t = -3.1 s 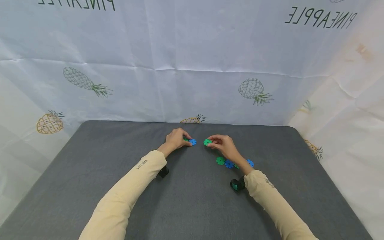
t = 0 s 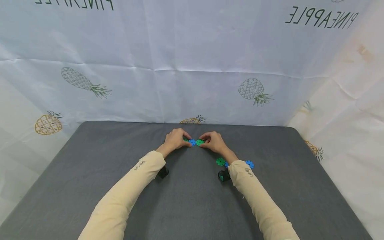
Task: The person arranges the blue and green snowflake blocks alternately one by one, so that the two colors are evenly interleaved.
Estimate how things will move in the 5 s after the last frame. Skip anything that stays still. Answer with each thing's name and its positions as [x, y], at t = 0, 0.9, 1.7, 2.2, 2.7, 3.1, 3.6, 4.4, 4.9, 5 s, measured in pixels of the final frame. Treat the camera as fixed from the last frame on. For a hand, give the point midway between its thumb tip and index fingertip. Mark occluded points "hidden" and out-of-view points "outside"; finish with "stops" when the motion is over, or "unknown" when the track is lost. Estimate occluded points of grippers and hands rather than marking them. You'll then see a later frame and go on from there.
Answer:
left hand: [192, 143] [196, 142] [199, 143] stops
right hand: [199, 143] [206, 141] [226, 152] [246, 162] [258, 163] [256, 165] [252, 166] stops

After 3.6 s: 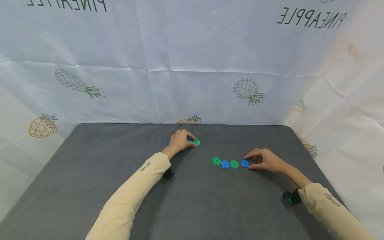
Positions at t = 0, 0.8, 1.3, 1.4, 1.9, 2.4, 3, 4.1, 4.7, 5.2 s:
blue snowflake block: [245, 163] [245, 163] [245, 163] [245, 163] [245, 159] [244, 157] [238, 152] [217, 144] [208, 142] [205, 142]
right hand: [248, 165] [246, 166] [247, 166] [247, 166] [246, 162] [245, 159] [240, 155] [218, 146] [208, 143] [205, 144]

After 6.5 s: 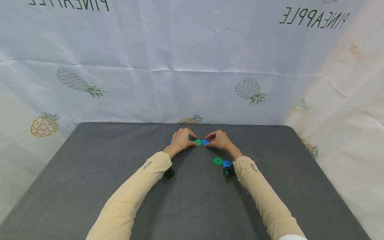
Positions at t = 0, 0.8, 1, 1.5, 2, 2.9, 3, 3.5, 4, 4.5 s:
left hand: [198, 142] [205, 143] stops
right hand: [206, 144] [223, 144] [230, 148] [241, 161] [240, 164] [235, 161] [233, 160] [220, 159] [217, 159] [215, 159]

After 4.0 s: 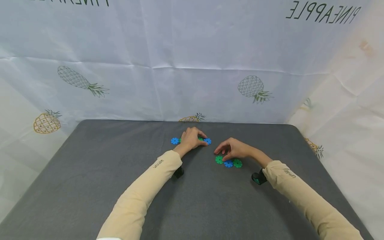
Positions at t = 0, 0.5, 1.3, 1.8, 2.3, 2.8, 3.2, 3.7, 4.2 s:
green snowflake block: [219, 159] [218, 163] [219, 171] [219, 171] [219, 171] [219, 171] [219, 171] [219, 168] [222, 159]
right hand: [219, 159] [217, 158] [216, 169] [219, 173] [219, 173] [218, 173] [219, 173] [219, 171] [223, 160]

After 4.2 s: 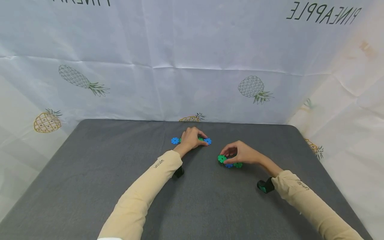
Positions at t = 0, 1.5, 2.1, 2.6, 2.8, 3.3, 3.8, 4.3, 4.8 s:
green snowflake block: [222, 159] [222, 140] [219, 141] stops
right hand: [223, 160] [223, 142] [220, 142] [217, 142] [216, 143] [216, 143] [215, 143] [219, 137] [230, 140]

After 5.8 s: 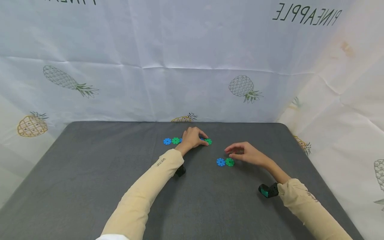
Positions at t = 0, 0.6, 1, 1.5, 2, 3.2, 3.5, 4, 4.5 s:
blue snowflake block: [221, 162] [221, 162] [221, 163] [220, 173] [220, 172] [220, 172] [220, 173] [219, 173] [219, 176]
right hand: [228, 155] [219, 159] [217, 160] [215, 168] [220, 170] [220, 174] stops

